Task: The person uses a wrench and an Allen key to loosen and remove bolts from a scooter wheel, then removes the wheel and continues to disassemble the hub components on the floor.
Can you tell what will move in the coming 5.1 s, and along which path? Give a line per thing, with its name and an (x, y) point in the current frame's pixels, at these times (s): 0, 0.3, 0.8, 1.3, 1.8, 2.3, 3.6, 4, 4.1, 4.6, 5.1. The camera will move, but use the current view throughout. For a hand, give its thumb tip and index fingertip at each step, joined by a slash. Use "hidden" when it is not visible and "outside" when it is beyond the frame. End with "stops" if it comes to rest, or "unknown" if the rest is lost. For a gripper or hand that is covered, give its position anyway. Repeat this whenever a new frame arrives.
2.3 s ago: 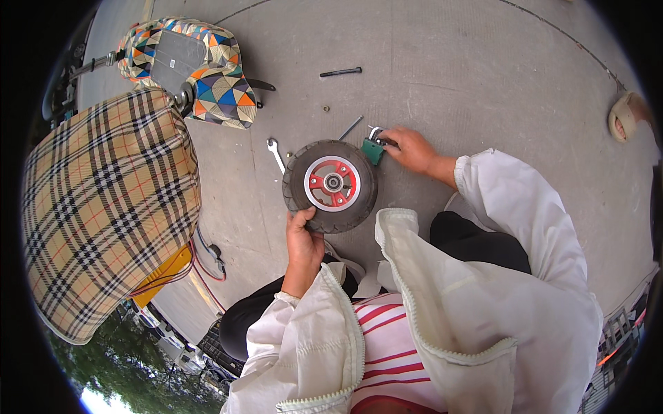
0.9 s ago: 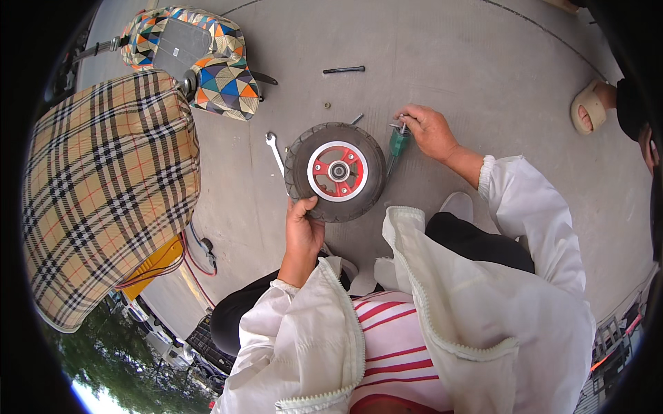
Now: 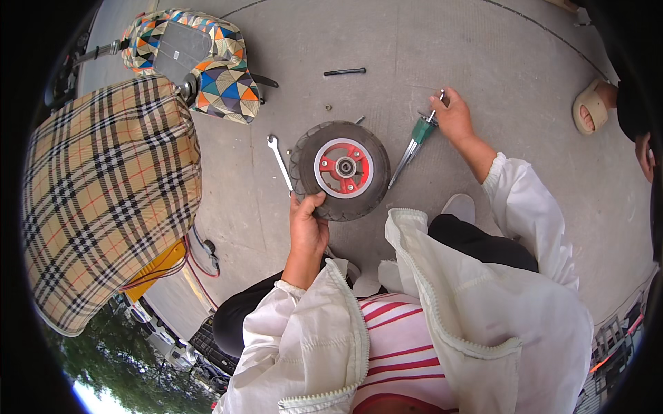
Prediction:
small scooter wheel with red hub: (340, 171) (341, 173) (338, 178) (343, 169) (337, 169) (337, 169) (363, 152) (392, 151) stops
hex key set in green holder: (422, 131) (417, 136) (414, 140) (418, 146) (402, 188) (388, 201) (378, 202) stops
long silver Allen key: (437, 106) (435, 112) (435, 120) (436, 123) (418, 162) (405, 177) (422, 172) (409, 179) (412, 180) stops
left hand: (318, 194)/(312, 175) (326, 195)/(313, 178) (332, 194)/(313, 178) (323, 186)/(322, 175) (394, 186)/(380, 173) (405, 205)/(394, 187) (365, 154)/(354, 138) (382, 165)/(372, 148) (385, 165)/(373, 145) (391, 163)/(374, 145) (396, 163)/(378, 145)
right hand: (434, 93)/(434, 94) (434, 95)/(427, 103) (435, 101)/(431, 113) (438, 100)/(435, 115) (420, 133)/(417, 152) (412, 145)/(408, 164) (408, 139)/(401, 152) (397, 140)/(393, 153) (399, 140)/(395, 151) (402, 138)/(399, 153) (400, 142)/(400, 151)

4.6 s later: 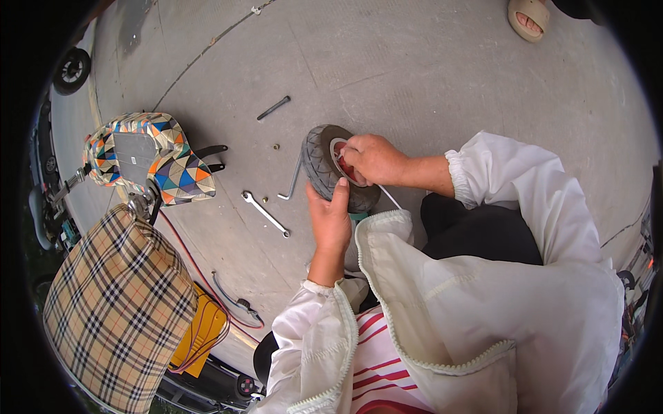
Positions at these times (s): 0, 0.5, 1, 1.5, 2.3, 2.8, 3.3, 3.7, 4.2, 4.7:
small scooter wheel with red hub: (336, 166) (335, 167) (326, 158) (328, 147) (335, 144) (334, 144) (321, 150) (317, 150) (312, 151) (309, 152)
long silver Allen key: (377, 183) (377, 181) (356, 161) (349, 151) (356, 139) (353, 141) (339, 146) (335, 145) (330, 139) (328, 133)
left hand: (342, 178)/(324, 166) (346, 177)/(327, 165) (318, 148)/(314, 150) (306, 121)/(311, 132) (313, 116)/(316, 127) (307, 118)/(313, 125) (290, 130)/(310, 130) (286, 131)/(305, 131) (286, 129)/(305, 126) (277, 131)/(299, 132)
right hand: (344, 149)/(351, 162) (345, 153)/(352, 159) (348, 162)/(358, 158) (354, 171)/(364, 164) (357, 145)/(366, 152) (355, 147)/(364, 152) (340, 152)/(349, 157) (338, 151)/(347, 151) (331, 147)/(346, 156) (332, 148)/(348, 149)

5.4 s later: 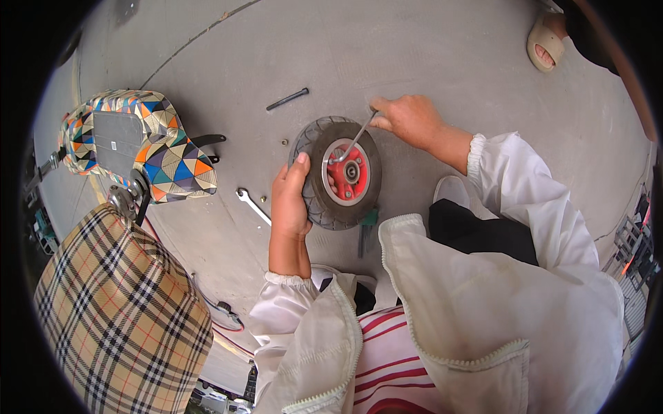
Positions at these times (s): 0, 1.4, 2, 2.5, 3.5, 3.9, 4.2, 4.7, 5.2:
small scooter wheel with red hub: (337, 173) (318, 171) (349, 184) (329, 165) (358, 176) (358, 175) (351, 160) (339, 157) (356, 153)
long silver Allen key: (357, 136) (343, 207) (331, 128) (358, 122) (392, 109) (389, 108) (345, 207) (371, 184) (384, 170)
left hand: (304, 155)/(320, 158) (272, 173)/(289, 158) (320, 176)/(323, 158) (315, 181)/(298, 154) (342, 179)/(326, 169) (349, 180)/(329, 168) (354, 180)/(323, 164) (341, 174)/(305, 154) (343, 155)/(328, 144)
right hand: (378, 123)/(386, 112) (376, 243)/(363, 243) (381, 165)/(342, 128) (373, 144)/(368, 148) (384, 121)/(381, 141) (382, 137)/(384, 145) (371, 198)/(368, 185) (367, 183)/(367, 169) (374, 138)/(374, 143)

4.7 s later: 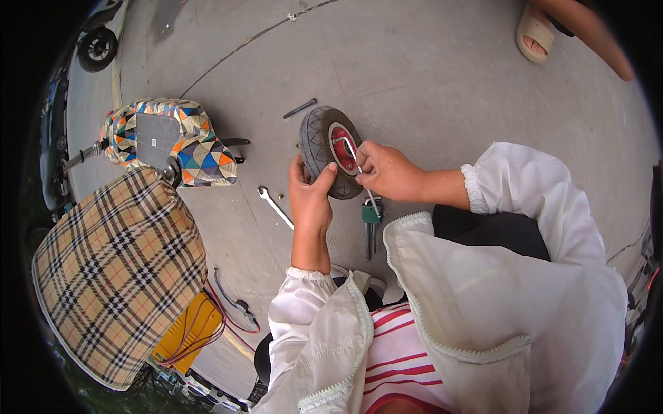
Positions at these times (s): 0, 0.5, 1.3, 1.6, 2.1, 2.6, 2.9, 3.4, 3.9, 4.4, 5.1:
small scooter wheel with red hub: (334, 152) (351, 151) (348, 142) (348, 143) (348, 143) (349, 143) (351, 144) (358, 138) (366, 137) (361, 136) (356, 137)
long silver Allen key: (363, 176) (378, 165) (388, 182) (388, 183) (382, 182) (383, 185) (388, 183) (387, 149) stops
left hand: (332, 164)/(307, 151) (336, 150)/(329, 144) (352, 151)/(337, 143) (350, 152)/(338, 144) (351, 152)/(339, 146) (359, 155)/(343, 149) (362, 154)/(347, 147) (346, 110)/(316, 112) (352, 106)/(331, 116) (346, 105)/(341, 112) (340, 108)/(339, 111)
right hand: (358, 174)/(359, 163) (365, 136)/(369, 142) (369, 152)/(373, 164) (369, 152)/(371, 164) (367, 151)/(370, 166) (368, 154)/(372, 169) (368, 152)/(374, 168) (385, 158)/(385, 178) (395, 157)/(412, 173) stops

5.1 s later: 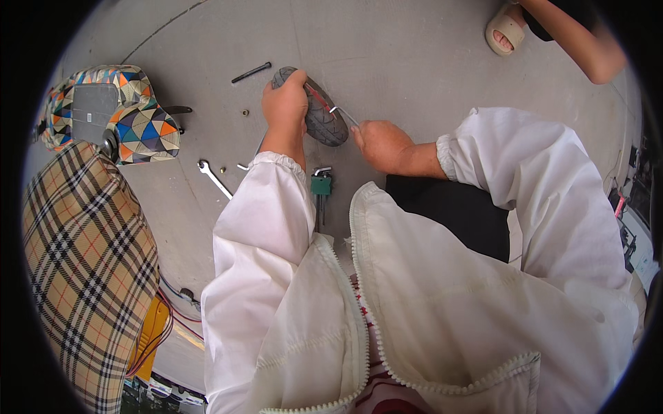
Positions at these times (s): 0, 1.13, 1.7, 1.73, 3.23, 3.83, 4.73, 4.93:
small scooter wheel with red hub: (314, 107) (310, 105) (285, 130) (286, 129) (278, 121) (280, 119) (294, 150) (308, 147)
long silver Allen key: (351, 120) (350, 117) (318, 153) (317, 153) (299, 154) (307, 145) (358, 159) (372, 178)
left hand: (303, 75)/(297, 79) (292, 80)/(296, 90) (268, 110)/(280, 112) (269, 110)/(279, 112) (260, 82)/(268, 92) (268, 81)/(275, 97) (235, 154)/(271, 142) (260, 149)/(284, 132)
right hand: (355, 133)/(367, 145) (351, 132)/(365, 144) (317, 163)/(322, 177) (315, 166)/(320, 179) (301, 162)/(310, 165) (310, 166)/(314, 162) (358, 162)/(354, 164) (358, 166)/(355, 171)

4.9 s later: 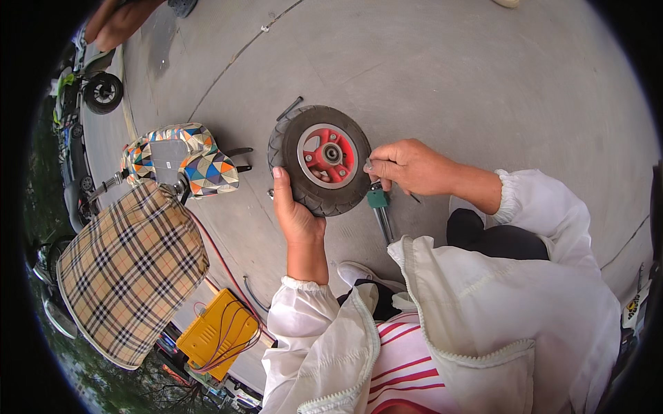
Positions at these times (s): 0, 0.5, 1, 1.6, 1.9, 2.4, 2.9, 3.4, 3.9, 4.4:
small scooter wheel with red hub: (321, 160) (333, 152) (343, 141) (346, 141) (342, 141) (312, 140) (348, 156) (325, 151) (346, 152) (359, 153)
long silver Allen key: (393, 178) (373, 164) (384, 182) (386, 208) (384, 204) (362, 191) (368, 127) (370, 157) (406, 169) (437, 180)
small silver hub bolt: (342, 172) (342, 172) (371, 160) (359, 153) (353, 150) (344, 144) (370, 175) (350, 159) (372, 162) (403, 123)
left hand: (274, 170)/(298, 153) (305, 160)/(310, 151) (337, 163)/(322, 151) (359, 175)/(325, 157) (355, 178)/(320, 158) (280, 168)/(293, 150) (310, 159)/(322, 151) (269, 163)/(297, 140) (282, 151)/(324, 140) (324, 125)/(342, 126)
right hand: (370, 168)/(377, 175) (374, 166)/(380, 183) (371, 163)/(377, 184) (370, 156)/(373, 178) (365, 153)/(368, 175) (362, 207)/(375, 215) (375, 102)/(365, 80) (375, 194)/(383, 185) (381, 166)/(372, 160) (401, 123)/(403, 131)

